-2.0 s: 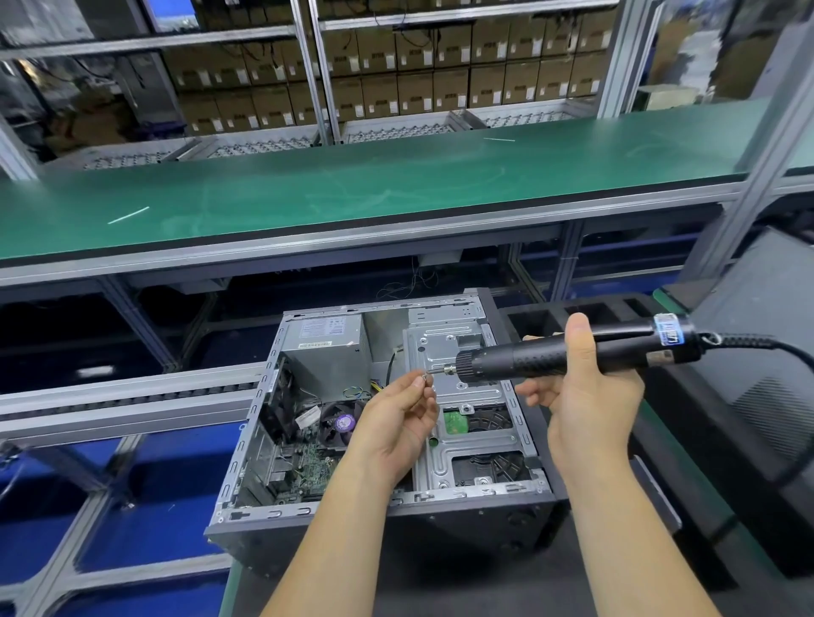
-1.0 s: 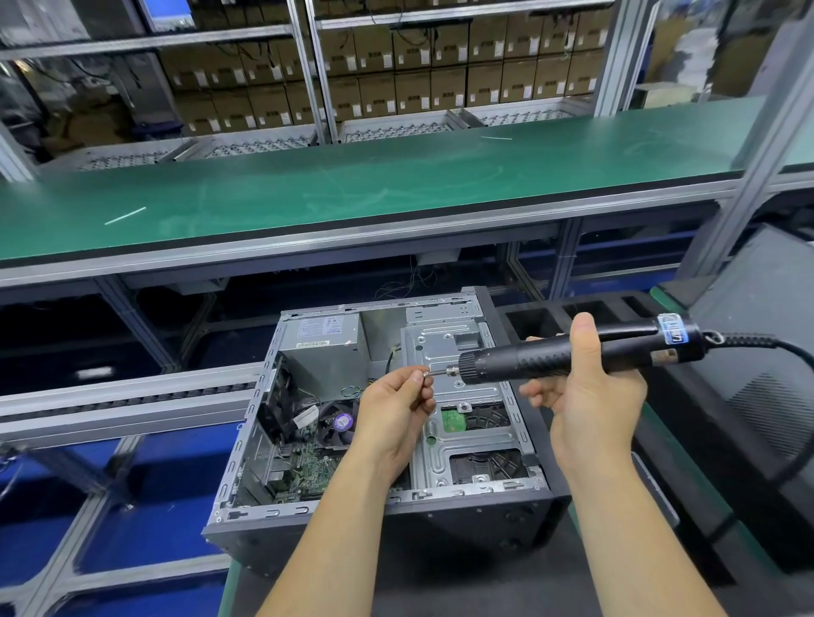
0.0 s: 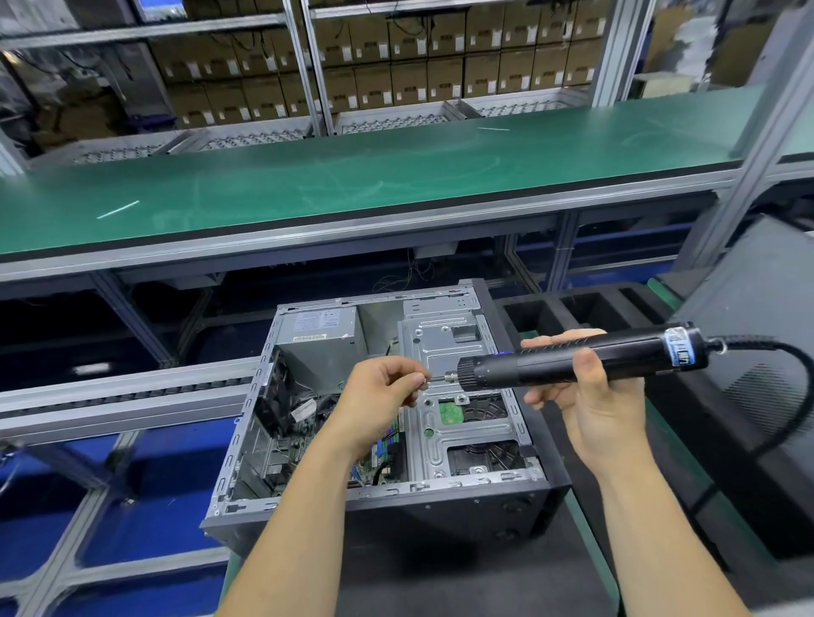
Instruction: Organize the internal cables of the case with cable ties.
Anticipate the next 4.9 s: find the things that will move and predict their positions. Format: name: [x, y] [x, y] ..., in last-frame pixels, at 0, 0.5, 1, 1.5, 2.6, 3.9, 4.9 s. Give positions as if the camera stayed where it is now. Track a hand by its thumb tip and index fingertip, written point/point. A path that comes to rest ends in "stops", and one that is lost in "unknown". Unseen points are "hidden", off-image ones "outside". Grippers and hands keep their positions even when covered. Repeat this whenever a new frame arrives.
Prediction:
black electric screwdriver: [575, 360] [576, 355] [579, 353] [546, 374] [456, 384] [444, 379] [497, 370]
small screw: [427, 379] [429, 377] [428, 379] [432, 459] hidden hidden hidden
left hand: [415, 378]/[430, 381] [420, 378]/[434, 375] [375, 399]/[389, 384] [411, 400]/[400, 448] [401, 422]/[401, 444] [428, 411]/[419, 424] [434, 409]/[408, 453]
right hand: [576, 342]/[554, 339] [582, 327]/[556, 341] [582, 323]/[557, 342] [519, 362]/[516, 384] [411, 406]/[432, 411] [401, 401]/[429, 402] [447, 367]/[474, 381]

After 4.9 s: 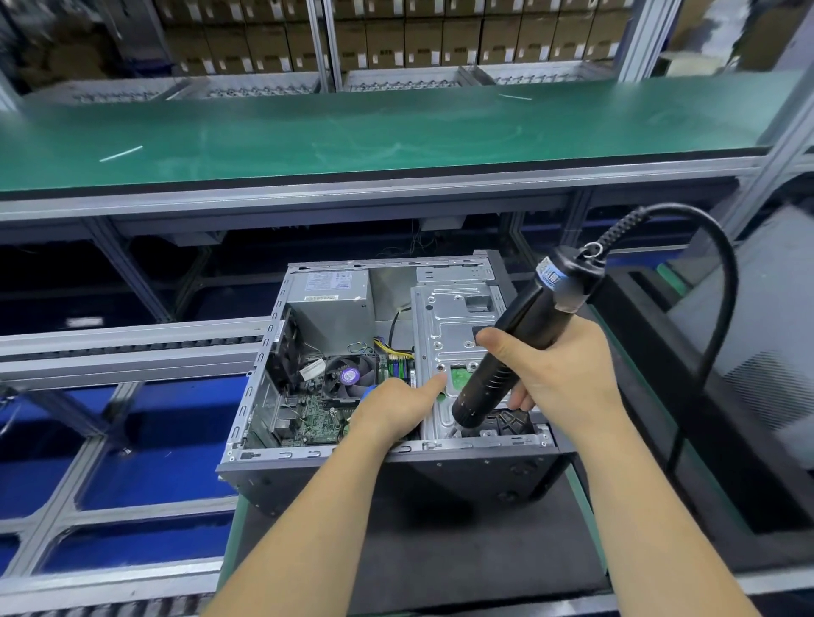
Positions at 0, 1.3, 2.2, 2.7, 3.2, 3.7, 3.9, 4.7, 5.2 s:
black electric screwdriver: [528, 333] [760, 301] [628, 286] [629, 287] [628, 293] [626, 315] [627, 305] [583, 334] [573, 340]
left hand: [446, 374]/[416, 415] [461, 370]/[474, 358] [454, 339]/[457, 335] [451, 334]/[456, 335] [457, 333]/[461, 332] [455, 330]/[459, 328] [452, 334]/[458, 336] [427, 374]/[411, 384] [426, 374]/[410, 385]
right hand: [478, 327]/[501, 343] [695, 245]/[663, 285] [612, 244]/[581, 276] [612, 245]/[582, 272] [610, 254]/[584, 276] [606, 279]/[588, 287] [599, 272]/[583, 285] [527, 315]/[558, 356] [517, 330]/[550, 361]

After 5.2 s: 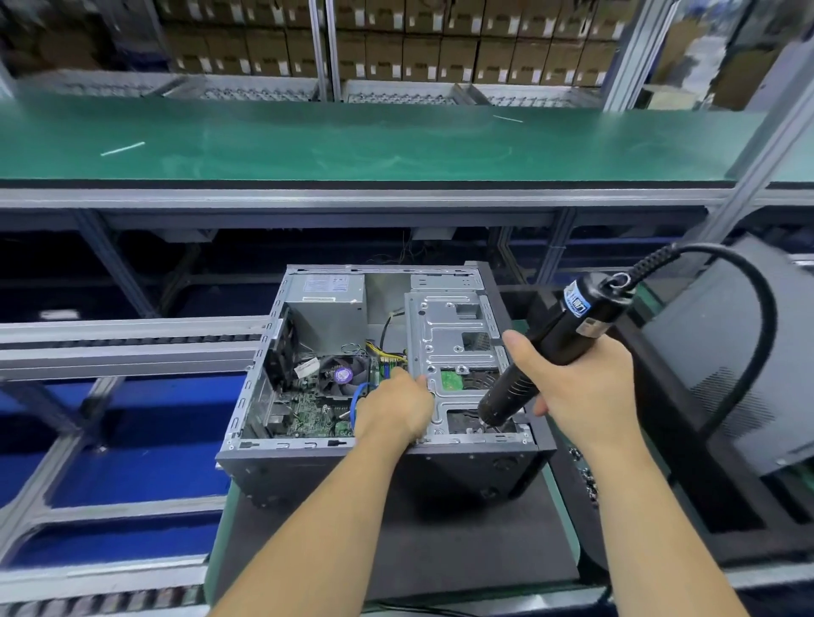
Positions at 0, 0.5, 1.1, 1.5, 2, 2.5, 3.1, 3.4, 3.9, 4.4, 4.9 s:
black electric screwdriver: [555, 345] [528, 350] [531, 353] [522, 346] [521, 343] [513, 340] [507, 344] [498, 341] [530, 338] [557, 334] [602, 320]
left hand: [417, 375]/[401, 386] [416, 374]/[400, 383] [416, 375]/[401, 387] [430, 372]/[402, 382] [435, 358]/[401, 379] [414, 354]/[402, 385] [402, 380]/[389, 352] [405, 369]/[394, 361] [412, 369]/[395, 379] [423, 365]/[402, 358] [422, 364]/[403, 358]
right hand: [506, 334]/[533, 363] [487, 354]/[501, 350] [491, 361]/[502, 349] [475, 354]/[498, 347] [473, 350]/[498, 345] [466, 344]/[488, 340] [469, 353]/[489, 352] [461, 351]/[483, 360] [480, 342]/[503, 337] [515, 316]/[528, 329] [566, 294]/[568, 324]

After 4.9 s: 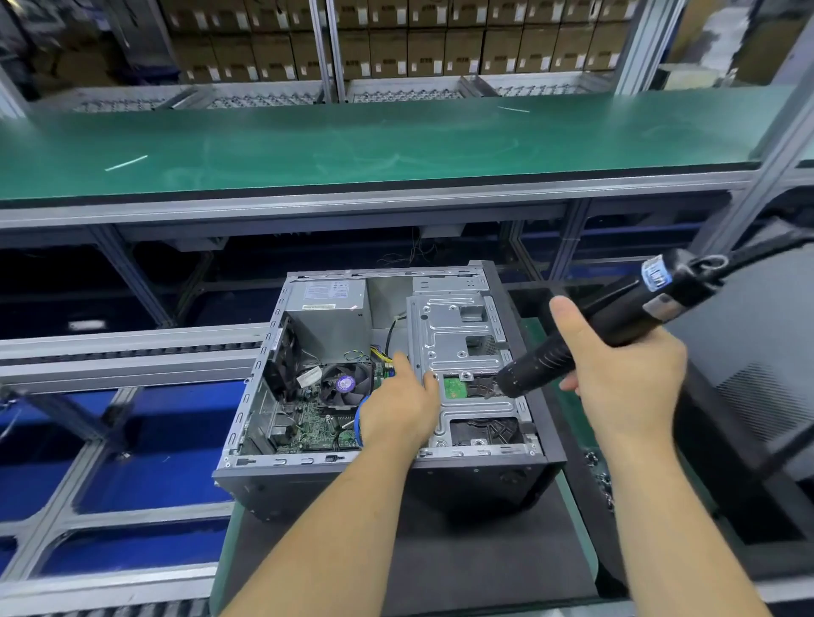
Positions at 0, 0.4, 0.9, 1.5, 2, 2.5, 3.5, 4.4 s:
black electric screwdriver: [608, 326] [632, 363] [596, 382] [584, 404] [587, 457] [574, 478] hidden hidden
open computer case: [384, 378] [384, 378] [384, 378] [384, 378] [384, 378] [384, 378] [369, 382] [359, 401]
left hand: [424, 372]/[405, 366] [421, 361]/[412, 367] [530, 311]/[541, 340] [563, 323]/[542, 348] [483, 335]/[479, 323] [446, 348]/[445, 332] [404, 416]/[387, 417] [458, 377]/[427, 392]
right hand: [566, 299]/[572, 330] [602, 329]/[599, 343] [568, 369]/[541, 364] [560, 393]/[583, 367] [564, 448]/[586, 474] [554, 457]/[563, 472] [507, 322]/[503, 353] [454, 363]/[468, 328]

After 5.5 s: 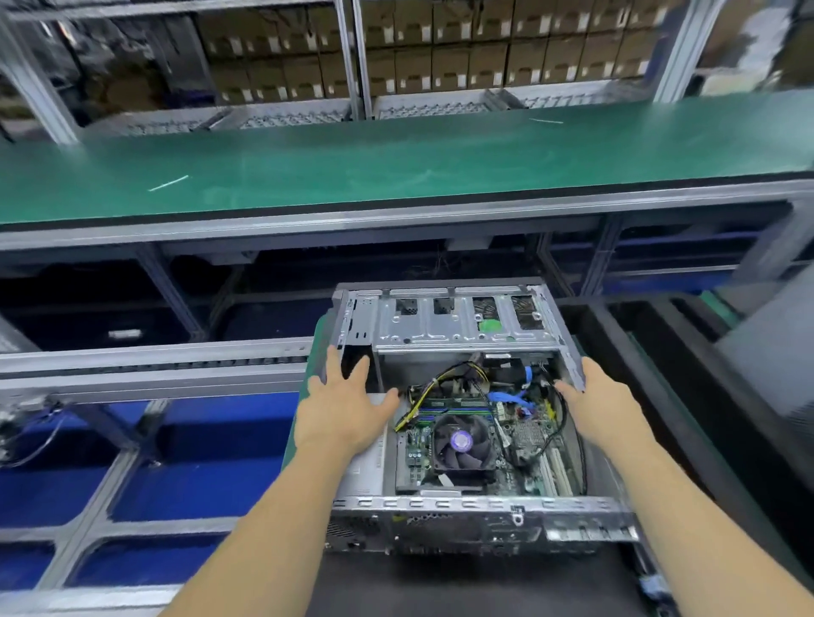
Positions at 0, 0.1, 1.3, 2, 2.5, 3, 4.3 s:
left hand: [393, 389]/[364, 356] [393, 390]/[367, 369] [237, 552]/[217, 527] outside outside outside outside
right hand: [560, 381]/[579, 381] [560, 378]/[579, 374] [287, 497]/[293, 498] outside outside outside outside

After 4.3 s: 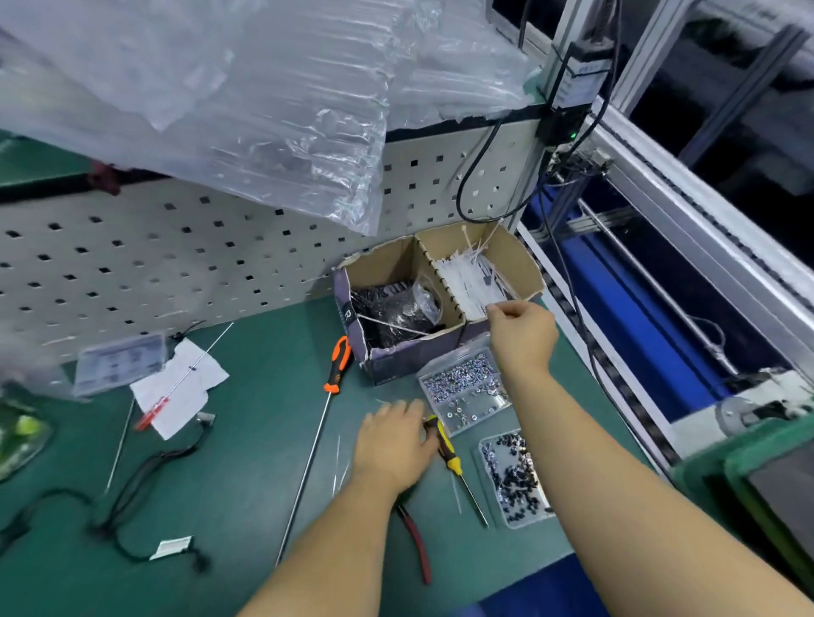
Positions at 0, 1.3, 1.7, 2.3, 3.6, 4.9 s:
red-handled cutting pliers: [407, 522] outside outside outside outside outside
white cable tie: [524, 302] outside outside outside hidden hidden
left hand: [435, 430]/[417, 419] outside outside outside outside outside
right hand: [492, 308]/[489, 310] outside outside outside outside outside

